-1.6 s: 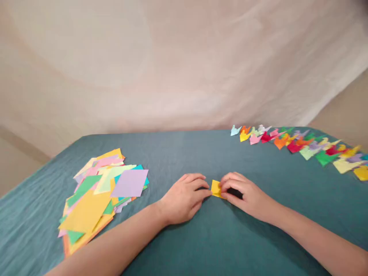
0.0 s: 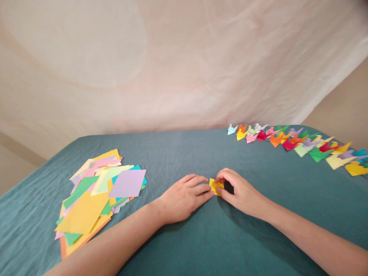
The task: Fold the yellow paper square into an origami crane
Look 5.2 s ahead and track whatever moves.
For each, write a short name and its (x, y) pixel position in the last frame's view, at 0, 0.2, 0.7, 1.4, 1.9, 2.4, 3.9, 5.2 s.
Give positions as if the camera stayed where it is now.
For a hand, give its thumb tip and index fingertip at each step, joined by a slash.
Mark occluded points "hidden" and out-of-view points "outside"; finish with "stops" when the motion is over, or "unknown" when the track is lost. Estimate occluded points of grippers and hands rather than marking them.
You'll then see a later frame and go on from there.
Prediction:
small folded yellow origami paper: (216, 187) (216, 188) (217, 188) (216, 190) (220, 188) (217, 196) (219, 197) (213, 188)
left hand: (204, 202)/(217, 196) (205, 202)/(216, 196) (204, 201)/(214, 198) (208, 200)/(219, 184) (207, 197)/(218, 189) (210, 205)/(214, 199) (217, 202)/(217, 203) (208, 185)/(208, 188)
right hand: (221, 188)/(218, 186) (223, 186)/(218, 188) (222, 186)/(218, 177) (221, 190)/(220, 184) (220, 181)/(219, 174) (213, 188)/(211, 188) (225, 203)/(216, 194) (229, 190)/(212, 189)

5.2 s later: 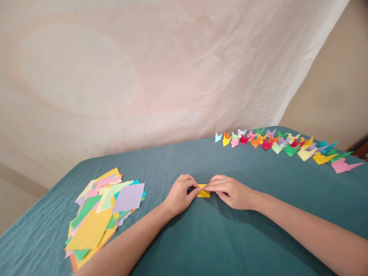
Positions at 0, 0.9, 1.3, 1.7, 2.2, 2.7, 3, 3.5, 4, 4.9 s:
left hand: (199, 189)/(200, 192) (199, 189)/(200, 191) (200, 189)/(200, 191) (200, 188)/(200, 190) (199, 190)/(202, 187) (210, 217)/(206, 195) (214, 222)/(206, 195) stops
right hand: (217, 191)/(202, 191) (219, 203)/(202, 199) (218, 202)/(203, 197) (218, 202)/(203, 198) stops

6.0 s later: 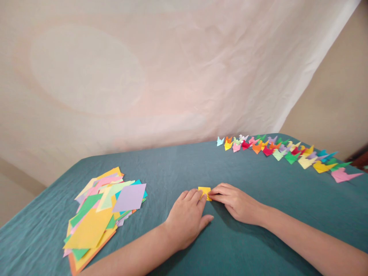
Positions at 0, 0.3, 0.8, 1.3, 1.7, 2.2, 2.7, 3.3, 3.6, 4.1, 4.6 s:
left hand: (213, 218)/(210, 198) (203, 196)/(206, 197) (203, 193)/(204, 195) (204, 193)/(204, 195) (203, 193)/(204, 195) (202, 193)/(204, 189) (199, 190)/(203, 186) (202, 193)/(205, 192) (201, 198)/(205, 193) (199, 200)/(205, 192) (199, 201)/(204, 192)

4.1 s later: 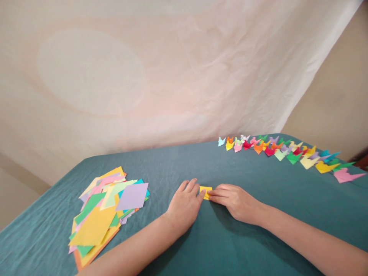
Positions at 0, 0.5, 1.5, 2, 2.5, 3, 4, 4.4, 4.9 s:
left hand: (201, 200)/(206, 192) (200, 200)/(206, 192) (200, 199)/(206, 192) (205, 195)/(207, 193) stops
right hand: (219, 202)/(208, 201) (217, 204)/(206, 201) (221, 201)/(211, 207) (219, 196)/(210, 194) (211, 194)/(210, 196) (212, 195)/(212, 197) (213, 196)/(209, 198) (220, 202)/(207, 201) (219, 205)/(206, 202)

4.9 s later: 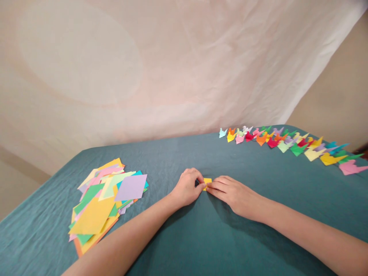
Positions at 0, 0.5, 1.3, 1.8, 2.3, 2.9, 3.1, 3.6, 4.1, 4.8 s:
left hand: (205, 185)/(204, 186) (205, 182)/(204, 177) (202, 181)/(200, 167) (198, 179)/(202, 170) (202, 197)/(209, 183) (209, 202)/(208, 187) (210, 203)/(208, 188) (210, 201)/(210, 186) (209, 205)/(214, 193) (204, 207)/(215, 197)
right hand: (218, 196)/(205, 193) (219, 194)/(205, 193) (221, 194)/(208, 196) (225, 199)/(208, 197) (222, 199)/(208, 196) (221, 184)/(206, 184) (209, 181)/(203, 183) (211, 181)/(212, 183) (214, 183)/(217, 186) (214, 182)/(216, 186)

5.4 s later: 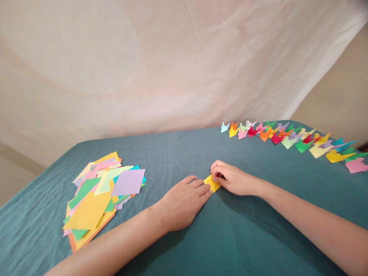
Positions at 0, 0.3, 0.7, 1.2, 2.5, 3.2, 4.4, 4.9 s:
right hand: (216, 178)/(216, 182) (216, 178)/(217, 182) (216, 179)/(216, 183) (217, 178)/(217, 182) (218, 176)/(216, 171) (230, 192)/(213, 189) (230, 187)/(212, 183) (226, 186)/(210, 182)

